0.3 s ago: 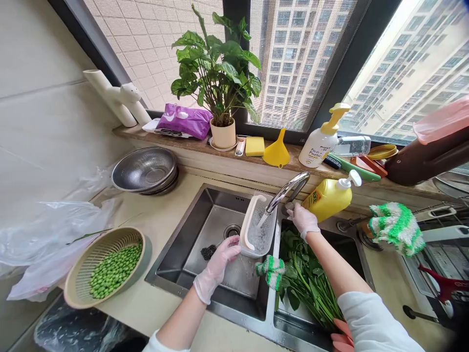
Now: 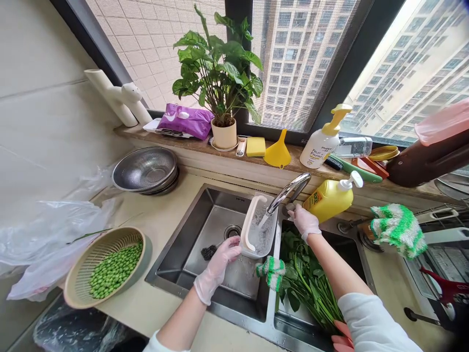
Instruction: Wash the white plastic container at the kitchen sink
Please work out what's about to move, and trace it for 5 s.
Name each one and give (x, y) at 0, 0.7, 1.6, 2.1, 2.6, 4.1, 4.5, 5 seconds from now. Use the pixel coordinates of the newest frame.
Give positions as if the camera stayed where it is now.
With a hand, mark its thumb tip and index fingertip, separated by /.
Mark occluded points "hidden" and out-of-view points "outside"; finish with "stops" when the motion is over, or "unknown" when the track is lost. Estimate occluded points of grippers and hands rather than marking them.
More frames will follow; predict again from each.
white plastic container with beige handle: (259, 228) (259, 229) (259, 228) (257, 228) (251, 224) (234, 245) (207, 294) hidden
left hand: (241, 246)/(241, 240) (240, 247)/(240, 240) (239, 248)/(240, 239) (240, 247)/(240, 239) (240, 256)/(242, 243) (206, 245)/(220, 246) (186, 265)/(206, 265) outside
right hand: (289, 211)/(295, 210) (289, 211)/(295, 210) (291, 212)/(294, 210) (293, 218)/(296, 212) (243, 222)/(250, 215) (205, 189)/(208, 224) unknown

